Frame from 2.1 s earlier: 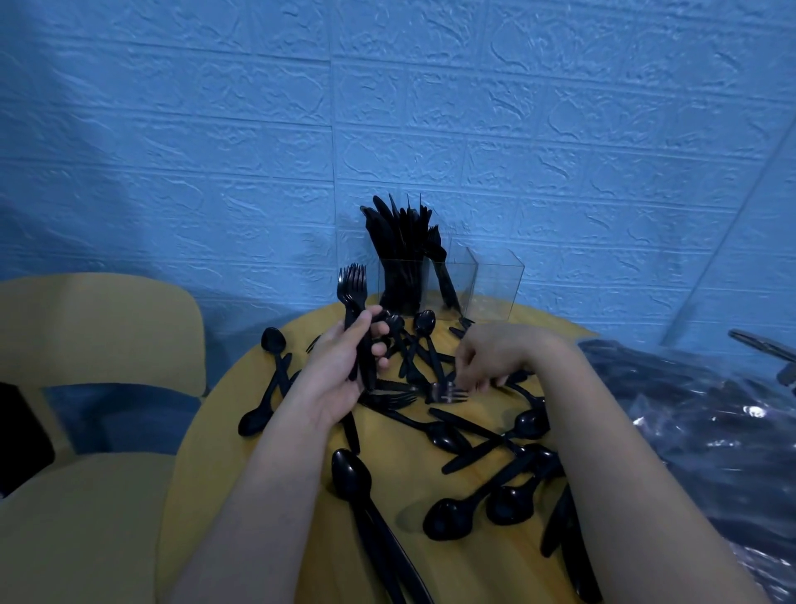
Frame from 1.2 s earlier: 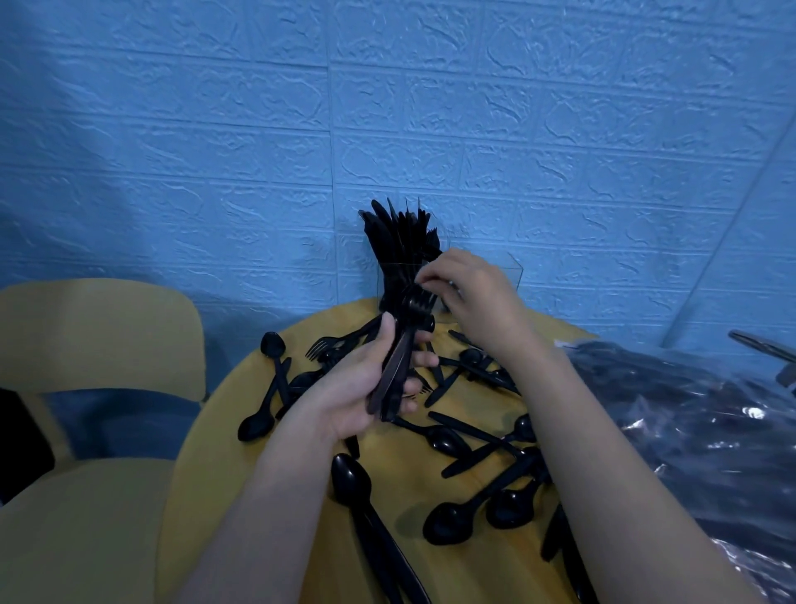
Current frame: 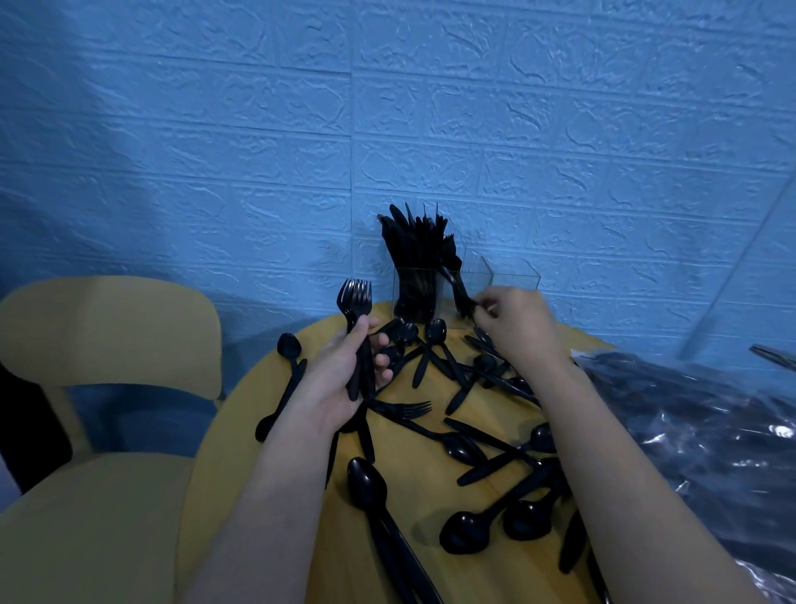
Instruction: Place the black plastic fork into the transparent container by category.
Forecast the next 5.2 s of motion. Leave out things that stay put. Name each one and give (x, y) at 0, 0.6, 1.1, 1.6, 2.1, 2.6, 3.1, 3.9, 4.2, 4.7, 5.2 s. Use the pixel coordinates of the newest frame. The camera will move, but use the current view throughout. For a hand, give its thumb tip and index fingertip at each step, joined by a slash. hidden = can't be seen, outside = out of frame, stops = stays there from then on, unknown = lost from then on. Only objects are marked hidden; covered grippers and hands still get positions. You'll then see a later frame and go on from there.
bunch of black plastic forks: (358, 334) (401, 356) (341, 325) (343, 324) (396, 341) (429, 335) (514, 226) (463, 276) (460, 278) (454, 281) (454, 281)
black plastic fork: (463, 296) (408, 346) hidden hidden hidden hidden hidden hidden hidden hidden hidden
black plastic fork: (391, 408) (391, 408) (391, 408) (410, 331) (418, 341) hidden hidden hidden hidden hidden hidden
black plastic fork: (357, 342) (357, 342) (357, 342) (357, 342) (357, 342) (357, 342) hidden hidden hidden (356, 344) (364, 295)
left hand: (371, 314)/(388, 318) (416, 327)/(441, 342) (355, 315)/(369, 314) (357, 315)/(371, 311) (412, 328)/(433, 330) (452, 342)/(458, 350) (477, 249)/(475, 253) (427, 285)/(448, 257) (353, 299)/(370, 280) (292, 328)/(302, 315) (317, 316)/(318, 298)
right hand: (481, 305)/(472, 298) (440, 309)/(425, 299) (412, 392)/(435, 394) (455, 320)/(456, 322) (444, 287)/(438, 284) (429, 312)/(428, 318) (517, 210)/(523, 210) (456, 266)/(461, 240) (439, 281)/(430, 261) (346, 335)/(342, 331) (348, 277)/(350, 278)

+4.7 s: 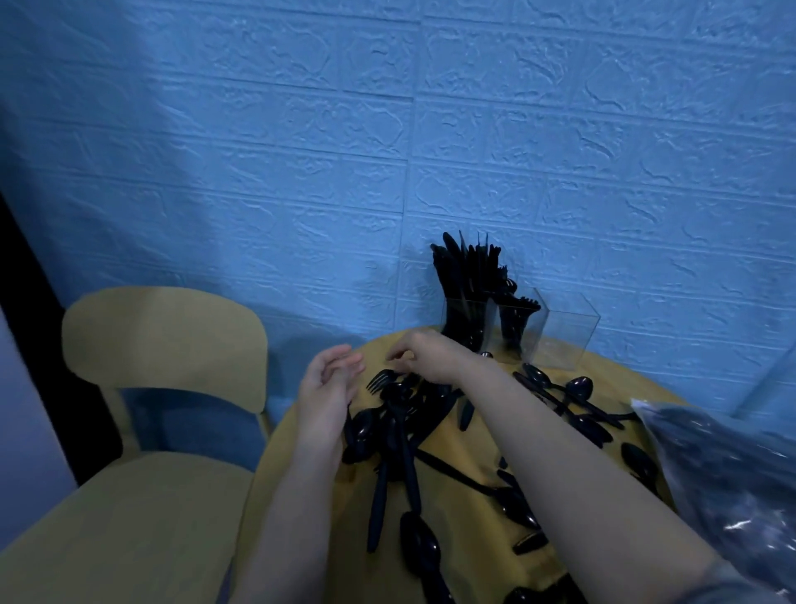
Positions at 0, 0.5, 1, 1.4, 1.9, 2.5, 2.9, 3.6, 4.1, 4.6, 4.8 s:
black plastic fork: (400, 372) (411, 330) (346, 355) (329, 367) (323, 370) (359, 367) (372, 368) (388, 366) (385, 372) hidden hidden
black plastic fork: hidden hidden hidden hidden (428, 394) (436, 335) (386, 355) hidden hidden hidden hidden
black plastic fork: hidden hidden hidden hidden hidden (448, 466) (448, 466) (448, 466) (462, 435) hidden hidden
bunch of black plastic forks: hidden hidden hidden hidden hidden hidden hidden hidden hidden (385, 360) (353, 348)
left hand: (343, 361)/(354, 349) (370, 353)/(371, 333) (380, 369)/(386, 340) (346, 346)/(369, 337) (337, 342)/(364, 333) (380, 351)/(406, 341) (388, 348)/(426, 367) (397, 367)/(418, 363) (395, 363)/(419, 363) (389, 351)/(414, 367) (362, 342)/(380, 353)
right hand: (393, 366)/(388, 359) (402, 312)/(403, 312) (389, 326)/(390, 329) (421, 369)/(401, 364) (434, 376)/(407, 374) (423, 329)/(429, 330) (381, 344)/(389, 336) (479, 417)/(506, 417) (487, 376)/(494, 377) (431, 362)/(433, 348) (422, 444)/(411, 429)

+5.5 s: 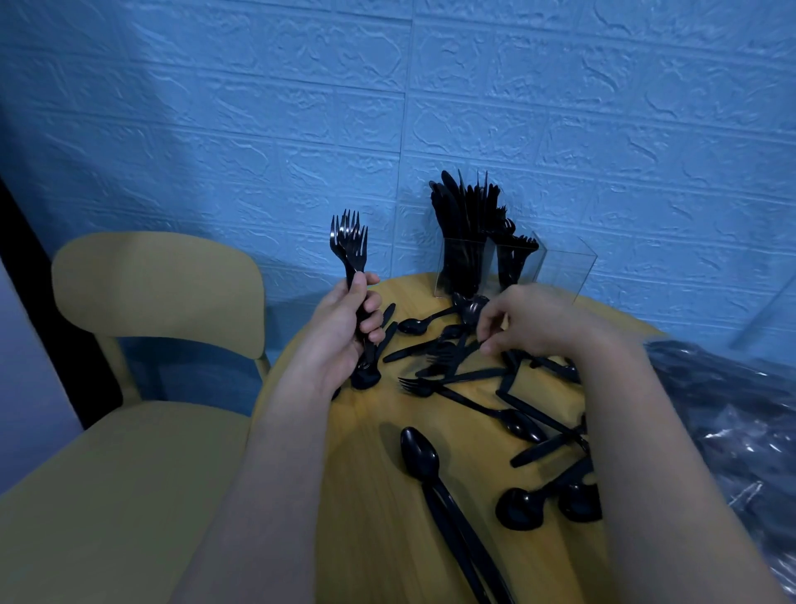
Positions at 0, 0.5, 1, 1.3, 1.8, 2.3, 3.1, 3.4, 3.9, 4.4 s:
black plastic fork: (463, 352) (483, 277) (417, 291) hidden hidden hidden hidden hidden hidden hidden
black plastic fork: (448, 380) (448, 380) (448, 380) (448, 380) (446, 373) (441, 302) hidden hidden hidden hidden
bunch of black plastic forks: (356, 276) (359, 279) (405, 301) (357, 281) (357, 284) (407, 295) (471, 307) (559, 223) (550, 191) (525, 242)
left hand: (365, 272)/(381, 282) (368, 273)/(384, 283) (416, 290)/(439, 294) (369, 272)/(385, 288) (365, 277)/(382, 287) (418, 288)/(439, 301) (484, 292)/(489, 327) (512, 241)/(522, 253) (503, 260)/(521, 227) (503, 258)/(519, 227)
right hand: (475, 349)/(475, 343) (478, 288)/(494, 288) (407, 284)/(422, 294) (442, 361)/(436, 354) (432, 378)/(432, 371) (451, 276)/(447, 278) (466, 270)/(472, 276) (570, 187)/(575, 191) (559, 157)/(565, 150) (520, 217)/(520, 212)

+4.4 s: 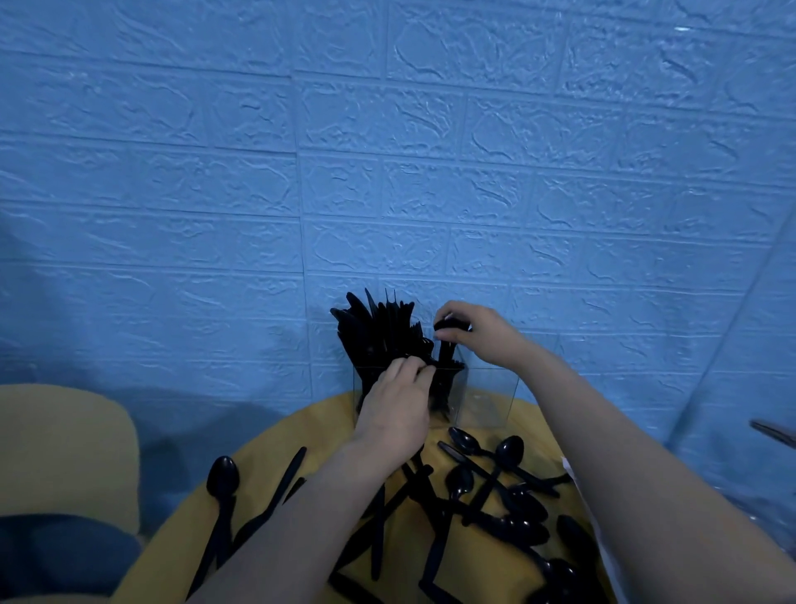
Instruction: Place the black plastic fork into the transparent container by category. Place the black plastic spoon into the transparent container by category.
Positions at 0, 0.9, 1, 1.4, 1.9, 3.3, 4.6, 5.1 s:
bunch of black plastic forks: (445, 359) (438, 383) stops
left hand: (421, 385)/(435, 347) (345, 602)/(363, 549) outside outside outside outside/(408, 597) outside outside
right hand: (436, 334)/(435, 328) (427, 594)/(414, 571) outside outside outside outside outside outside

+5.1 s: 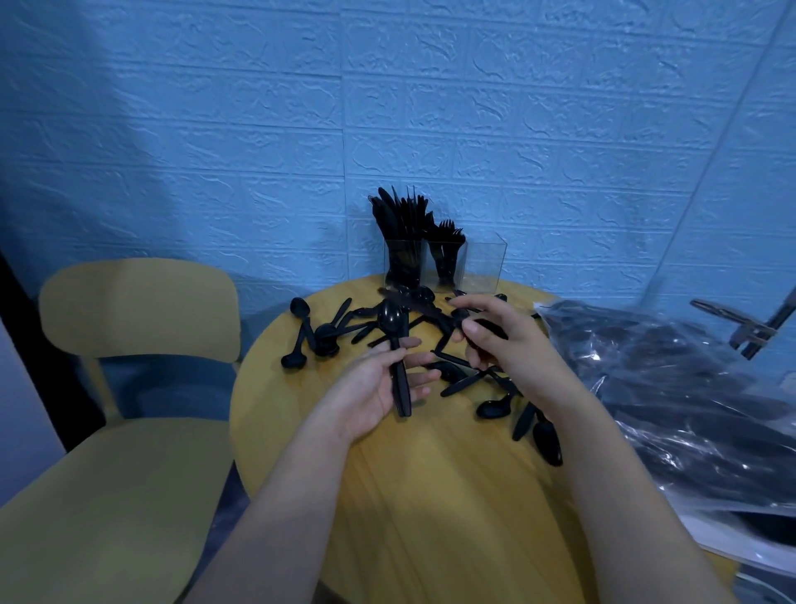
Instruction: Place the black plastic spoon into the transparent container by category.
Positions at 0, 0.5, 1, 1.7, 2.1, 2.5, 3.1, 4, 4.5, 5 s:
black plastic spoon: (397, 356) (424, 367) hidden hidden hidden hidden hidden hidden hidden hidden
black plastic spoon: (445, 316) (459, 379) hidden hidden hidden hidden hidden hidden hidden hidden
bunch of black plastic spoons: hidden hidden (415, 361) (401, 346) (401, 346) (397, 343) (396, 342) (401, 341) (412, 349) (435, 362)
black plastic spoon: hidden hidden hidden hidden hidden (473, 344) (462, 337) (423, 340) (425, 363) hidden
left hand: (408, 348)/(427, 339) (435, 367)/(458, 366) (428, 355)/(445, 364) (409, 340)/(427, 348) (409, 340)/(427, 346) (405, 338)/(422, 345) (403, 338)/(421, 343) (413, 340)/(427, 330) (422, 349)/(436, 344) (445, 357)/(466, 358)
right hand: (461, 323)/(448, 308) (465, 364)/(469, 348) (471, 353)/(501, 333) (465, 318)/(476, 302) (457, 354)/(483, 335) (470, 360)/(478, 367) (483, 340)/(487, 345) (422, 338)/(422, 325) (436, 313)/(433, 306) (452, 314)/(449, 317)

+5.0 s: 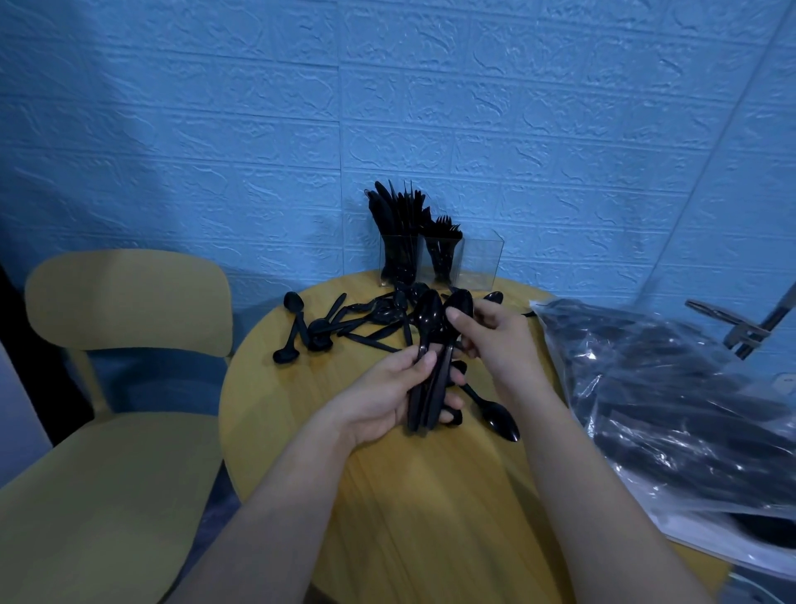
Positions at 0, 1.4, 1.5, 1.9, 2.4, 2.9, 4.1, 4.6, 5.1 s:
bunch of black plastic spoons: (429, 359) (379, 340) (380, 341) (415, 358) (393, 353) stops
black plastic spoon: hidden (474, 318) (475, 318) (429, 379) hidden hidden hidden hidden hidden
black plastic spoon: (444, 382) (444, 382) (444, 382) (444, 382) (444, 382) (462, 364) hidden hidden hidden
black plastic spoon: (479, 401) (479, 401) (479, 401) (479, 401) (479, 401) (479, 401) (478, 399) (487, 348) (432, 353)
left hand: (439, 353)/(461, 354) (389, 327)/(405, 340) (390, 328)/(406, 341) (424, 339)/(449, 360) (409, 338)/(416, 351) (403, 335)/(417, 353) (410, 348)/(425, 345) (407, 346)/(417, 347) (407, 340)/(421, 343)
right hand: (448, 310)/(445, 313) (521, 288)/(518, 285) (520, 284)/(516, 281) (433, 313)/(428, 307) (440, 386)/(459, 386) (461, 358)/(463, 360) (450, 383)/(457, 376) (476, 329)/(471, 316) (414, 350)/(399, 332)

